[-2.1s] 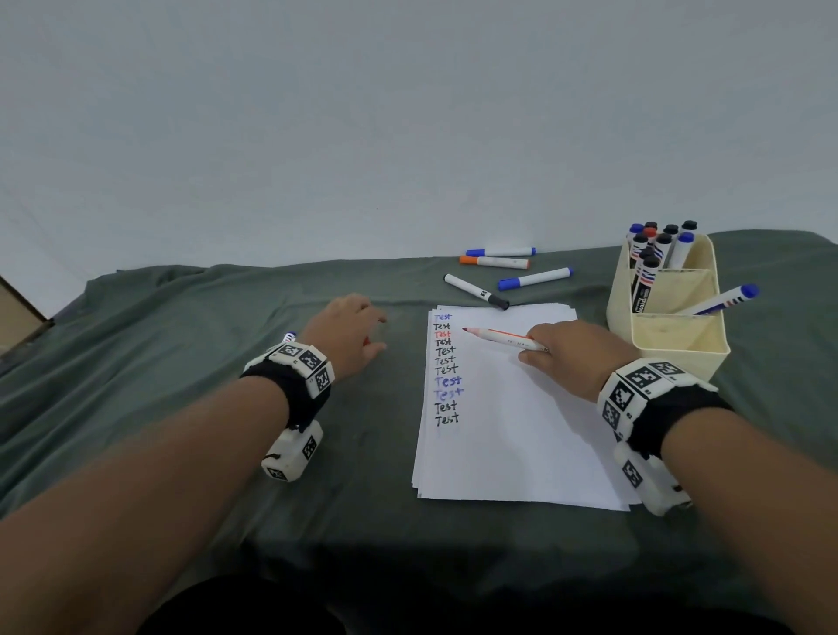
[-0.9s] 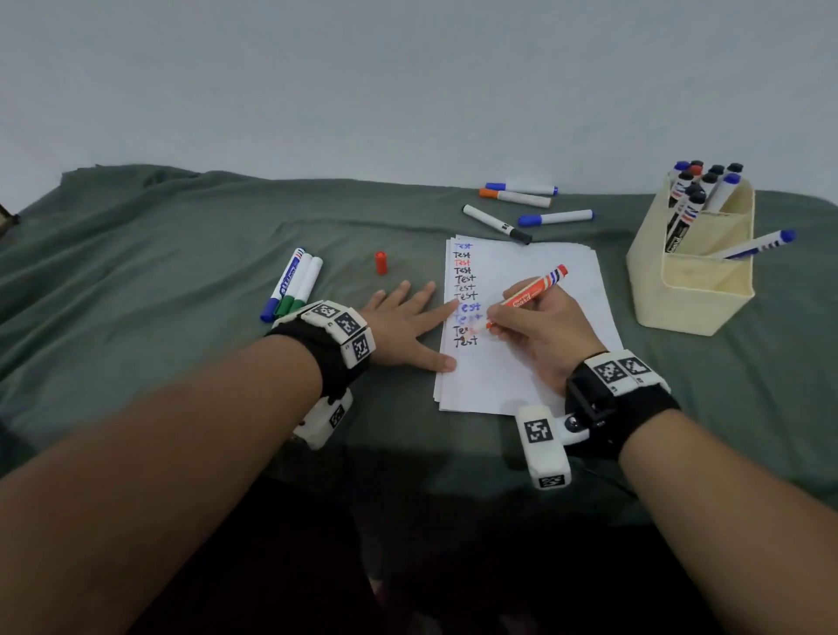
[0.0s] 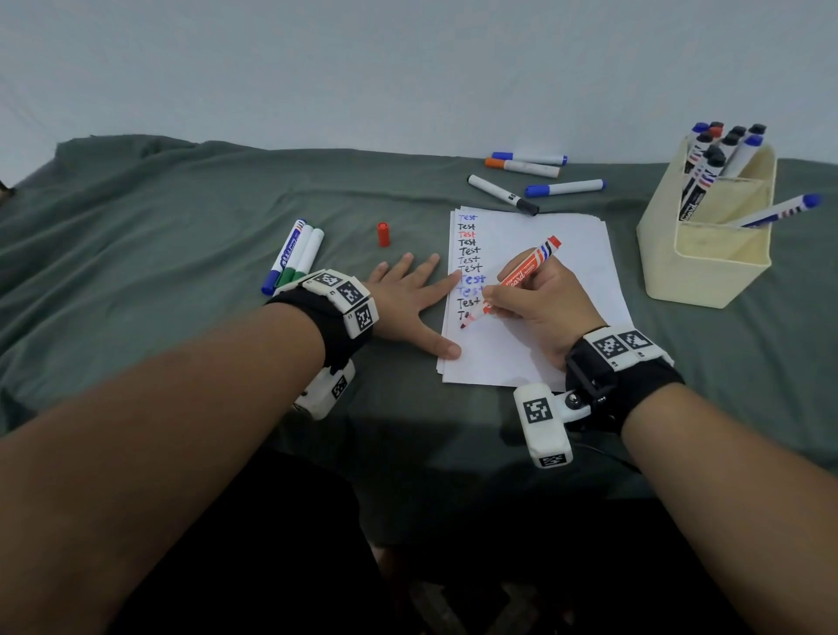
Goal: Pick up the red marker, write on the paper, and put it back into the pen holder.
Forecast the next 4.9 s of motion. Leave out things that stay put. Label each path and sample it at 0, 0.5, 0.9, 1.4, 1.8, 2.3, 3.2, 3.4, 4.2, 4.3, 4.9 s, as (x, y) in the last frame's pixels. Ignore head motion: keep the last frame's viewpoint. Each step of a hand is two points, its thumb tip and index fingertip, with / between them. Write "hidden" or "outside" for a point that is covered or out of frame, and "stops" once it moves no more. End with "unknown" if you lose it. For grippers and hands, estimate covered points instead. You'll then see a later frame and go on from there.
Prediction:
red marker: (515, 278) (512, 282) (510, 283) (515, 281) (512, 284) (521, 282) (529, 280) (538, 267) (519, 260) (519, 260) (514, 268)
red marker cap: (384, 234) (384, 234) (384, 234) (384, 234) (384, 234) (384, 234) (384, 234) (384, 234) (407, 244) (421, 245) (459, 258)
left hand: (463, 354)/(459, 271) (462, 355)/(458, 271) (461, 356)/(460, 271) (461, 357)/(460, 272) (461, 356)/(459, 272) (461, 358)/(460, 272) (457, 356)/(459, 271) (460, 332)/(456, 273) (397, 235)/(408, 238) (412, 233)/(416, 239) (449, 247)/(450, 255)
right hand: (483, 290)/(502, 281) (482, 292)/(497, 290) (479, 299)/(493, 290) (483, 295)/(503, 288) (483, 299)/(501, 290) (491, 298)/(508, 290) (500, 292)/(519, 283) (511, 268)/(529, 268) (520, 260)/(515, 247) (520, 261)/(515, 247) (511, 266)/(505, 253)

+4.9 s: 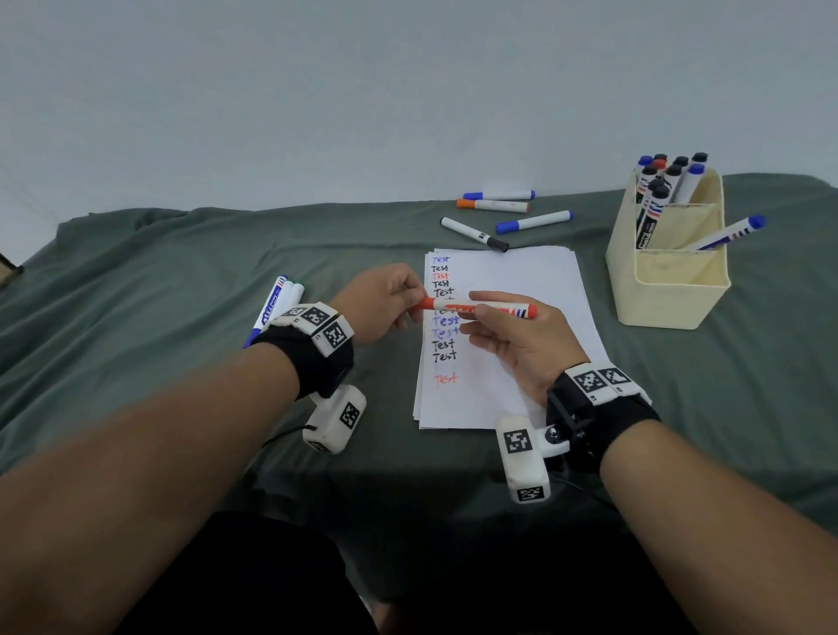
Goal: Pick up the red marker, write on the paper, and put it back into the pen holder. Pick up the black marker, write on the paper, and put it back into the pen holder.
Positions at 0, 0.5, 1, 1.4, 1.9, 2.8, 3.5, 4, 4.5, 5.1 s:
red marker: (482, 308) (497, 301) (508, 289) (704, 194) (693, 214) (675, 243) stops
red marker cap: (427, 304) (446, 302) (456, 298) (656, 246) hidden hidden hidden hidden hidden hidden
white marker with black ends: (474, 234) (474, 234) (474, 234) (474, 234) (474, 234) (467, 230) (482, 238) (509, 291) (493, 300) (496, 296)
black marker cap: (498, 245) (498, 245) (498, 245) (498, 245) (498, 245) hidden (461, 279) (459, 292) hidden hidden
left hand: (419, 292)/(420, 300) (459, 312)/(441, 278) (458, 361)/(432, 292) (459, 361)/(433, 292) (461, 361)/(434, 292) (462, 363)/(436, 291) (460, 360)/(435, 289) (461, 356)/(431, 286) (471, 309)/(470, 308) (357, 295)/(369, 274)
right hand: (478, 307)/(471, 295) (501, 289)/(492, 291) (513, 278)/(518, 265) (699, 175)/(763, 107) (693, 235)/(718, 171) (471, 230)/(471, 218) (471, 249)/(479, 239) (510, 291)/(516, 283) (490, 307)/(499, 291) (502, 294)/(510, 288)

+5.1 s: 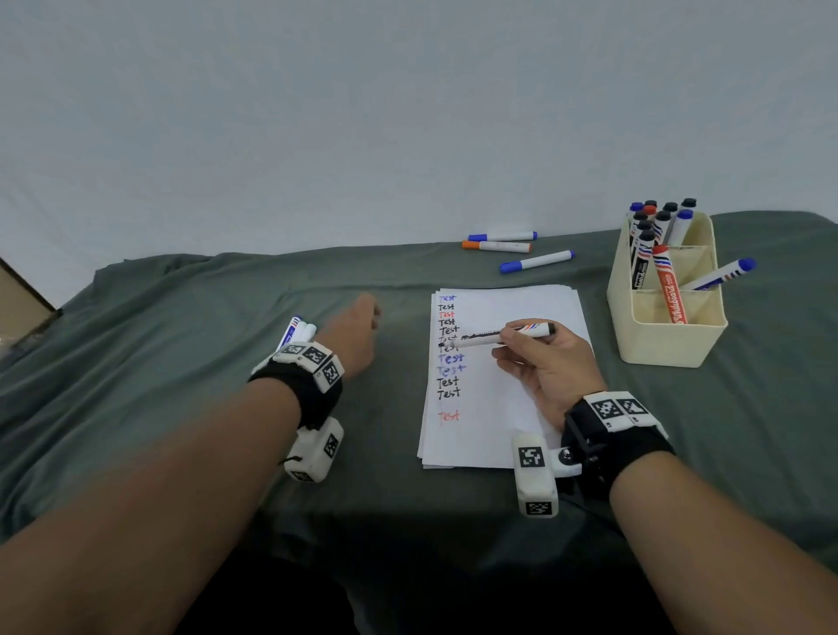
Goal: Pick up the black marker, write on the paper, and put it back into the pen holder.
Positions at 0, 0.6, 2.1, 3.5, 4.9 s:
white marker with black ends: (498, 336) (497, 341) (479, 384) (493, 379) (485, 340)
left hand: (365, 335)/(377, 315) (376, 341)/(376, 326) (434, 451)/(442, 361) (434, 451)/(442, 362) (367, 343)/(373, 332)
right hand: (503, 335)/(511, 329) (501, 338)/(510, 331) (458, 387)/(468, 384) (471, 383)/(479, 380) (494, 346)/(486, 337)

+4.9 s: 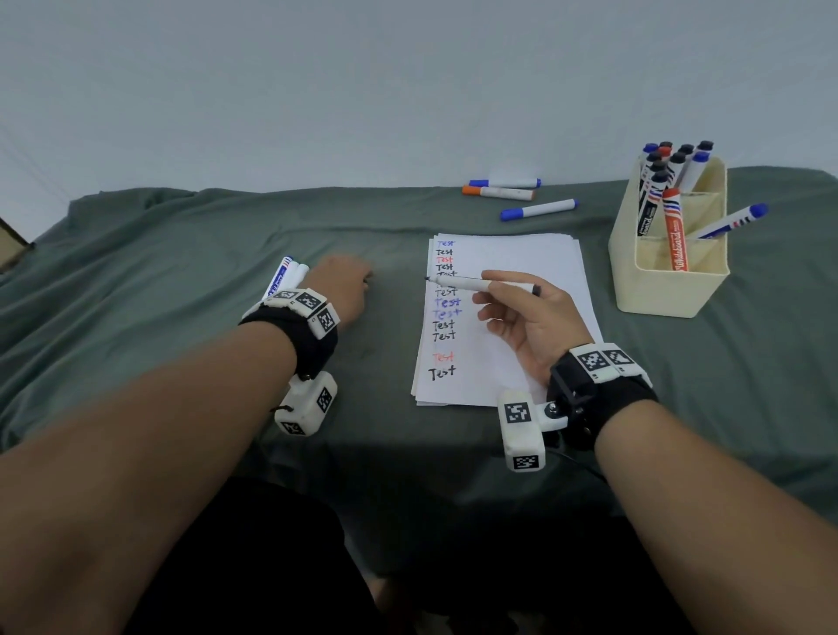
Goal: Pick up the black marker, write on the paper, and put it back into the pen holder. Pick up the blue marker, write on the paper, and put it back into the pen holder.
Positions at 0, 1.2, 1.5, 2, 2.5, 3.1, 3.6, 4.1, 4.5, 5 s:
white marker with black ends: (483, 284) (470, 292) (494, 277) (511, 266) (752, 104) (687, 164) (647, 201) stops
black marker cap: hidden (415, 283) (447, 264) (466, 267) (685, 161) hidden hidden hidden hidden hidden
white marker with blue ends: (540, 209) (540, 209) (540, 209) (540, 209) (540, 209) (540, 209) (540, 209) (514, 201) (490, 193) (494, 242)
blue marker cap: (512, 213) (512, 213) (512, 213) (512, 213) (512, 213) (512, 213) (512, 213) (512, 225) (496, 167) (477, 197)
left hand: (362, 285)/(367, 275) (407, 267)/(412, 278) (461, 290)/(435, 249) (460, 333)/(432, 273) stops
right hand: (493, 288)/(485, 280) (474, 293)/(468, 279) (501, 284)/(498, 273) (518, 267)/(523, 257) (778, 81)/outside (631, 181)/(634, 147) (525, 213)/(529, 218) (522, 221)/(511, 218) (486, 176)/(495, 168) (504, 258)/(513, 273)

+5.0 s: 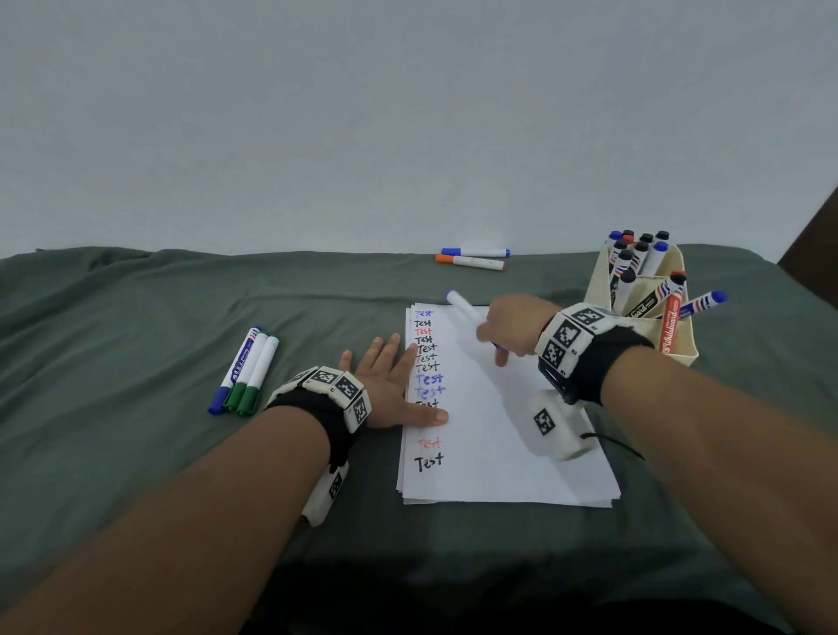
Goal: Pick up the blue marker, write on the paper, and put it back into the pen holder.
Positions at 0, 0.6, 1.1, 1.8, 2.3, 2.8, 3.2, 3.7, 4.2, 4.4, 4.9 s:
white marker with blue ends: (474, 318) (473, 291) (456, 302) (455, 304) (472, 300) (480, 298) (474, 289) (473, 298) (476, 299) (474, 298) (481, 297)
blue marker cap: (457, 274) (436, 304) (420, 300) (389, 315) (361, 318) (335, 320) stops
left hand: (445, 417)/(412, 345) (446, 418)/(413, 345) (438, 341)/(405, 304) (422, 316)/(407, 306) (338, 326)/(347, 312) (439, 377)/(421, 325) stops
right hand: (484, 334)/(495, 349) (447, 293)/(456, 294) (455, 299)/(461, 297) (450, 304)/(454, 302) (464, 298)/(469, 294) (474, 294)/(486, 287) (469, 282)/(457, 284) (464, 289)/(463, 294) (467, 290)/(466, 293) (467, 290)/(465, 294) (475, 291)/(473, 303)

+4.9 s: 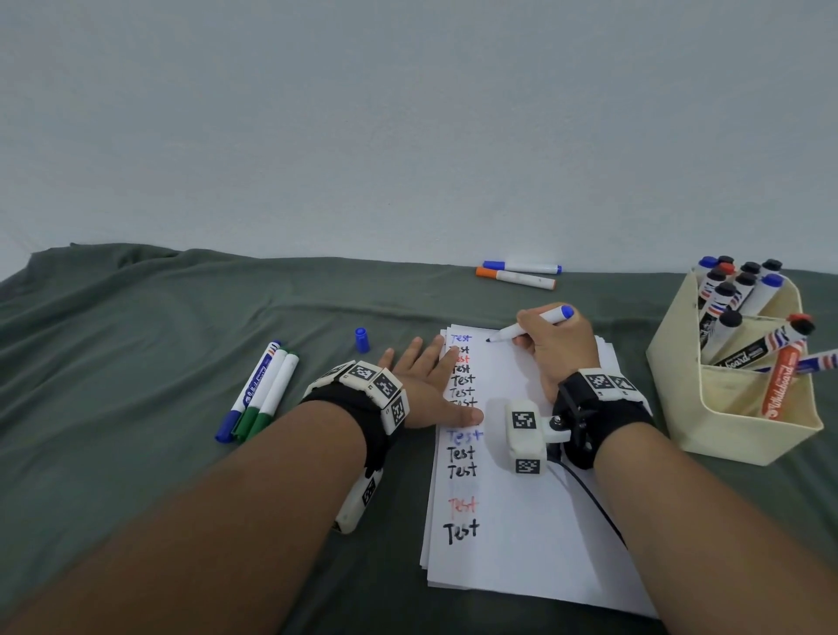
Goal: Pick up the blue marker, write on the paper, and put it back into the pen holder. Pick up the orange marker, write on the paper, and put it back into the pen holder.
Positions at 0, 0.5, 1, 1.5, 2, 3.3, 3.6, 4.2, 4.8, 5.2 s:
white marker with blue ends: (530, 325) (533, 325) (542, 319) (542, 341) (523, 338) (506, 352) (501, 354) (352, 345) (244, 376) (246, 374)
blue marker cap: (361, 339) (361, 339) (361, 339) (361, 339) hidden (458, 349) (457, 352) hidden hidden hidden
left hand: (478, 417)/(454, 349) (478, 417)/(453, 349) (478, 416)/(453, 349) (477, 416)/(453, 348) (438, 368)/(433, 335) (443, 342)/(447, 343) (441, 343)/(445, 343) (346, 348)/(339, 352) (232, 385)/(231, 381) (236, 384)/(236, 375)
right hand: (523, 317)/(519, 331) (527, 318)/(528, 327) (535, 309)/(530, 310) (536, 333)/(543, 330) (527, 342)/(528, 335) (512, 351)/(512, 346) (509, 352)/(506, 344) (470, 372)/(479, 347) (470, 406)/(481, 356) (485, 396)/(495, 349)

